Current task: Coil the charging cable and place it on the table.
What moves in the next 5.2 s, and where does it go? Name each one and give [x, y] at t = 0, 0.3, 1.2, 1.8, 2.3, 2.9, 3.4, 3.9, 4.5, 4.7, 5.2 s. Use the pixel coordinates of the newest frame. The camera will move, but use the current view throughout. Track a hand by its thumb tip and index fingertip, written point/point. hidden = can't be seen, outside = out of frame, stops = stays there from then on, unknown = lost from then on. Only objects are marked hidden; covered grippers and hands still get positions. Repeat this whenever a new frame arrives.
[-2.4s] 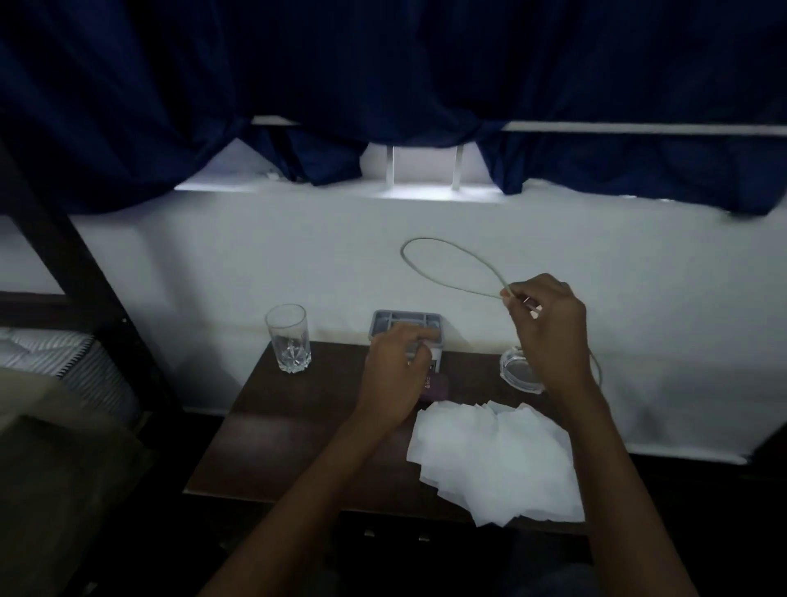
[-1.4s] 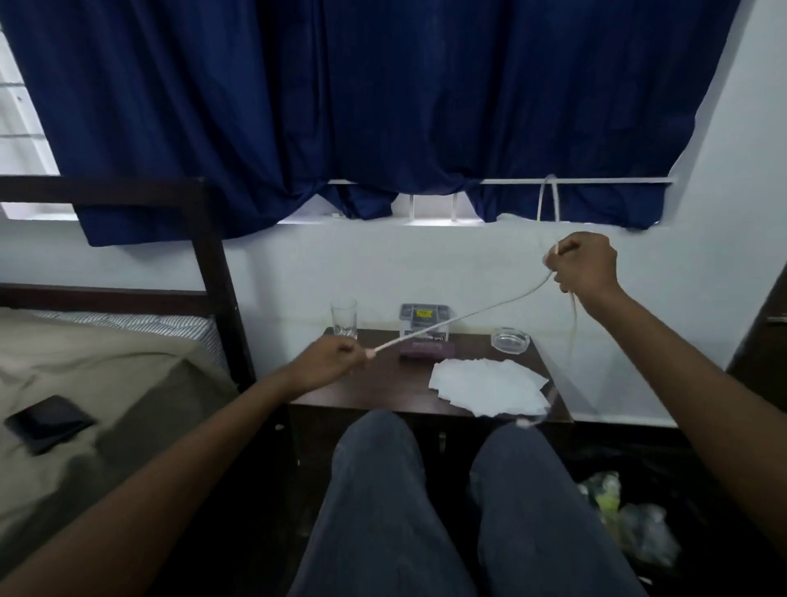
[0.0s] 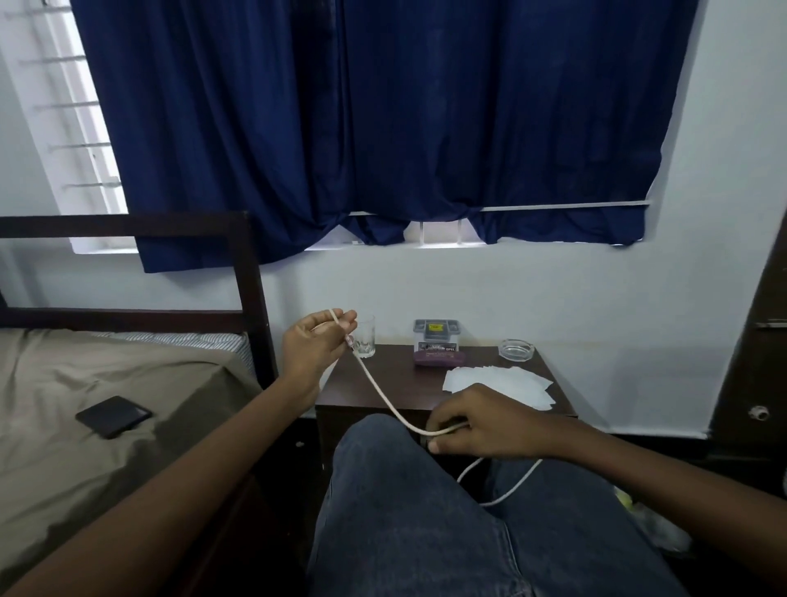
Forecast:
white charging cable: [412, 426] [418, 345] [403, 349] [428, 363] [430, 358] [383, 351] [445, 356] [421, 345] [401, 361] [421, 373] [446, 402]
left hand: [351, 323]/[347, 313] [403, 359]/[404, 349] [370, 314]/[380, 318] [423, 359]/[435, 379] [412, 336]/[412, 346] [358, 317]/[375, 319] [438, 358]/[455, 379] [393, 317]/[399, 332] [391, 324]/[410, 341] [423, 348]/[427, 370] [446, 361]/[449, 387]
right hand: [428, 439]/[430, 443] [432, 333]/[420, 331] [448, 397]/[438, 411] [436, 353]/[429, 350] [464, 353]/[467, 367] [438, 415]/[443, 414] [454, 341]/[447, 339] [492, 342]/[496, 345] [442, 420]/[424, 420] [432, 387]/[418, 390] [449, 359]/[436, 360]

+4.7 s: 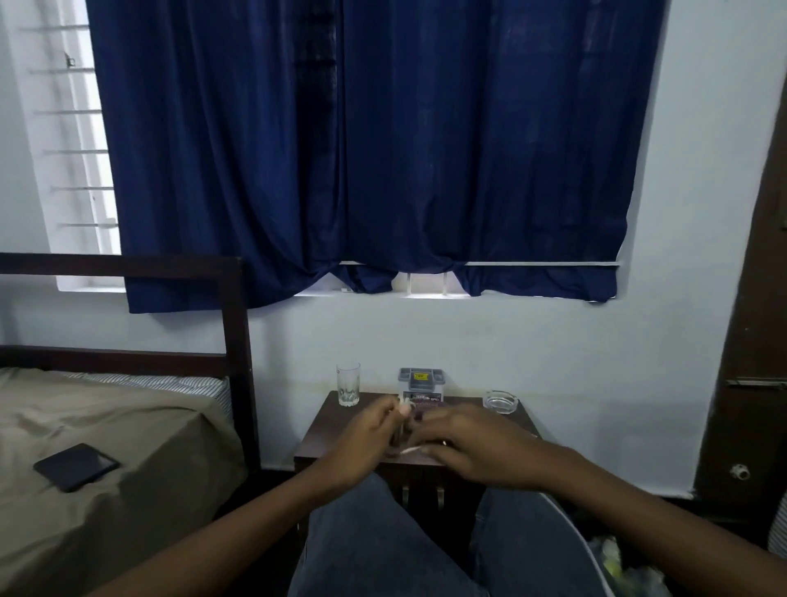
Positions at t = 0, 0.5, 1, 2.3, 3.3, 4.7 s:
white charging cable: [405, 428] [428, 458] [415, 404] [427, 403] [400, 404] [425, 414]
left hand: [407, 402]/[410, 425] [428, 416]/[431, 443] [393, 372]/[397, 388] [409, 391]/[427, 407] [373, 375]/[390, 401] [403, 397]/[424, 425]
right hand: [414, 444]/[401, 445] [432, 414]/[419, 415] [434, 398]/[421, 395] [442, 390]/[429, 404] [485, 427]/[482, 436] [425, 444]/[412, 424]

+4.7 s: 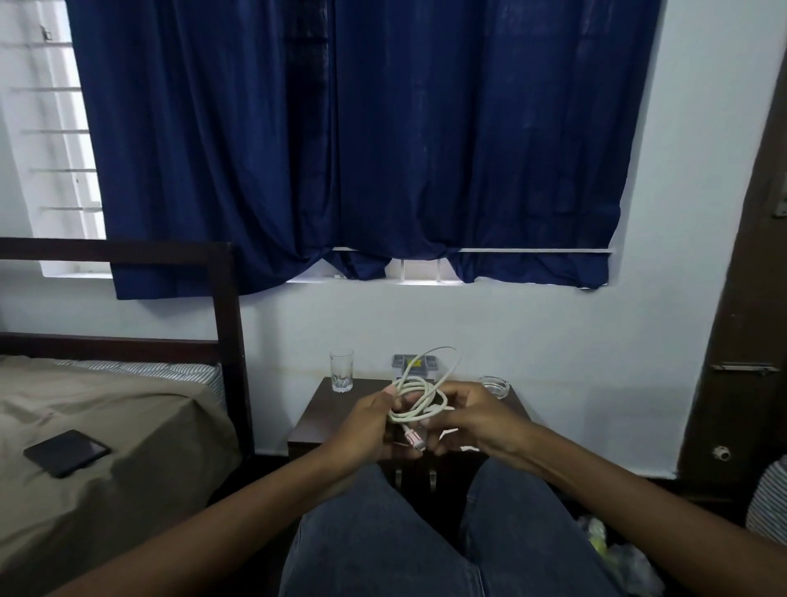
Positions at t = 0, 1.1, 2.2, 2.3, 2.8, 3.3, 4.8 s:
white charging cable: [418, 398] [366, 375] [410, 390] [404, 386] [403, 390] [407, 390] [392, 354]
left hand: [396, 381]/[417, 408] [340, 351]/[350, 378] [393, 382]/[420, 399] [386, 378]/[415, 398] [384, 370]/[408, 386] [395, 370]/[409, 394] [354, 340]/[385, 357]
right hand: [418, 426]/[405, 407] [431, 476]/[442, 477] [404, 391]/[419, 407] [402, 387]/[415, 409] [411, 384]/[407, 385] [414, 395]/[395, 400] [399, 388]/[429, 409]

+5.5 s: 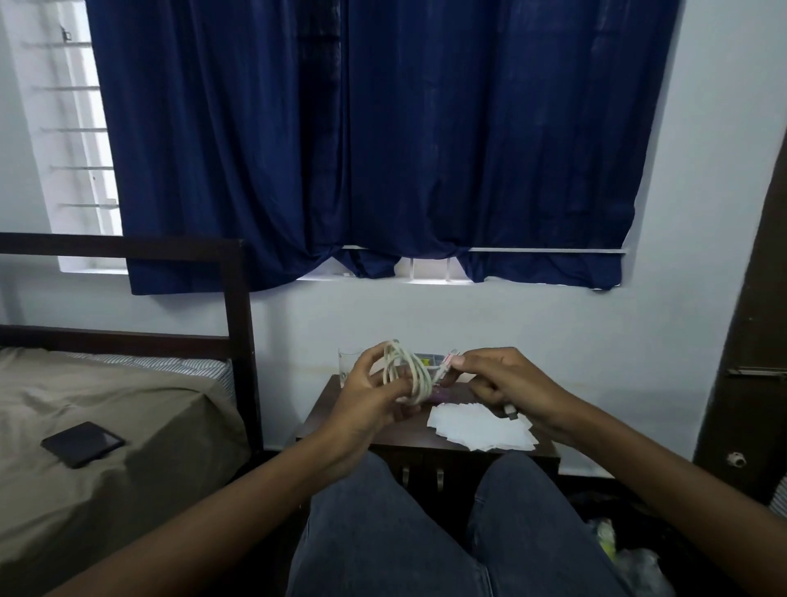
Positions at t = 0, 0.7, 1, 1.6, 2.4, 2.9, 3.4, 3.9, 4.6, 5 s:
white charging cable: [407, 373] [429, 386] [450, 420] [459, 461] [443, 418] [437, 397] [427, 384] [435, 402] [442, 367] [473, 378]
left hand: [416, 384]/[410, 349] [430, 391]/[434, 379] [459, 408]/[469, 416] [458, 426]/[454, 421] [430, 391]/[418, 397] [419, 375]/[431, 359] [409, 364]/[420, 351] [420, 382]/[428, 380] [432, 363]/[429, 365] [428, 393]/[436, 391]
right hand: [449, 357]/[445, 386] [457, 368]/[497, 395] [452, 387]/[496, 401] [449, 384]/[477, 401] [443, 395]/[436, 393] [463, 355]/[450, 347] [454, 393]/[442, 391] [469, 384]/[459, 381] [455, 374]/[464, 359] [483, 383]/[492, 378]

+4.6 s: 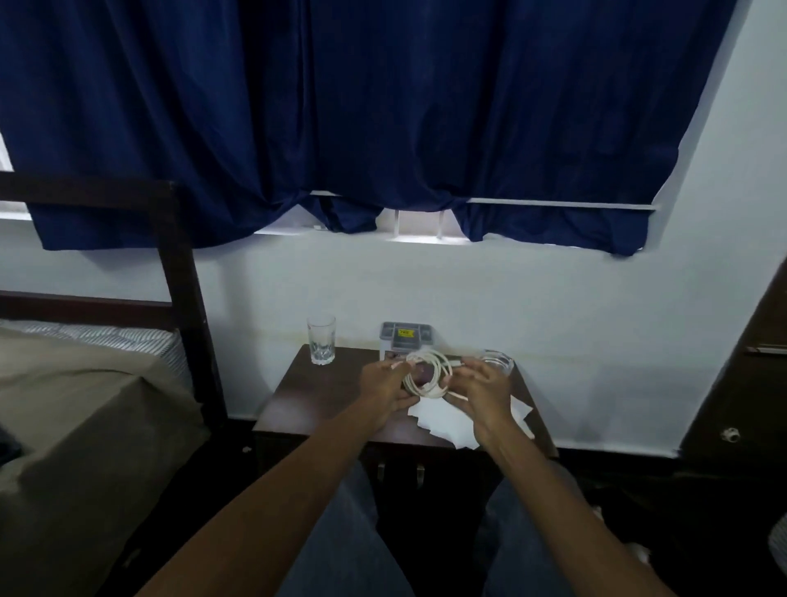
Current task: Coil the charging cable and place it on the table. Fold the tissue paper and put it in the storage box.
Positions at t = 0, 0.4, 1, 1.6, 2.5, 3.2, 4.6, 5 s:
white charging cable: [427, 373] [464, 364] [457, 359] [443, 366] stops
white tissue sheet: hidden hidden hidden hidden hidden hidden [407, 371] [385, 380]
left hand: [414, 364]/[411, 365] [410, 386]/[419, 383] [441, 407]/[431, 402] [439, 382]/[428, 374] [422, 377]/[418, 359] [382, 401]/[384, 401] [398, 365]/[404, 370] [377, 363]/[380, 369]
right hand: [444, 382]/[456, 360] [476, 375]/[487, 367] [467, 368]/[478, 363] [455, 378]/[458, 378] [473, 366]/[468, 370] [415, 392]/[408, 388] [438, 365]/[434, 362] [440, 414]/[438, 408]

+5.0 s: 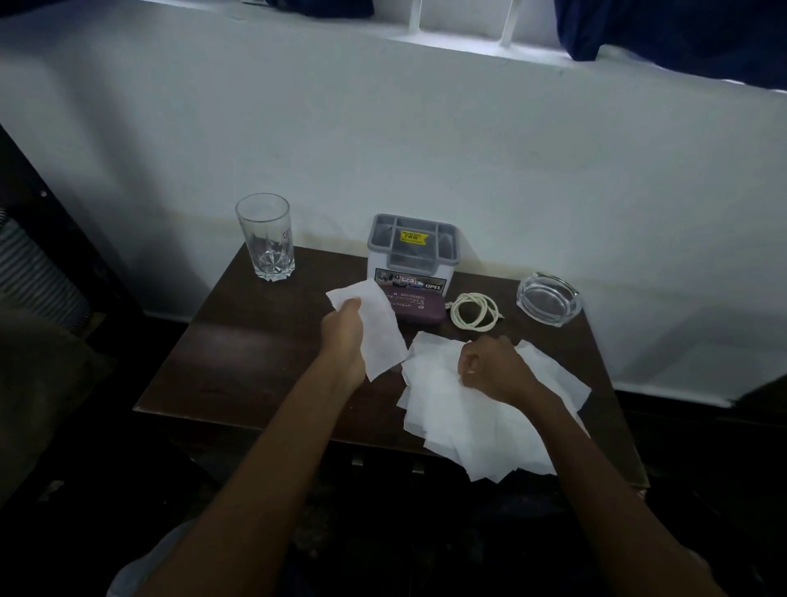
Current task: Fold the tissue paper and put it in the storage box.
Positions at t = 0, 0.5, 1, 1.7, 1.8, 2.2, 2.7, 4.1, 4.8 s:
white tissue sheet: [373, 327] [389, 314] [392, 316] [374, 345] [375, 347] [369, 348] [382, 350] hidden hidden
white tissue sheet: [453, 367] [450, 324] [425, 315] [376, 306] [377, 307] [372, 306] [382, 295] hidden hidden
white tissue sheet: hidden hidden hidden hidden hidden [449, 371] [445, 304] [434, 285] [421, 293]
left hand: [361, 299]/[366, 305] [379, 294]/[390, 298] [381, 272]/[418, 278] [350, 283]/[362, 284] [351, 285]/[362, 285] [345, 283]/[356, 285] [363, 280]/[378, 281] [394, 273]/[433, 271] [352, 263]/[411, 264]
right hand: [459, 382]/[458, 378] [474, 319]/[493, 301] [449, 302]/[463, 299] [456, 351]/[446, 335] [455, 350]/[447, 330] [456, 345]/[451, 343] [472, 286]/[479, 265] [463, 256]/[472, 259] [452, 272]/[457, 273]

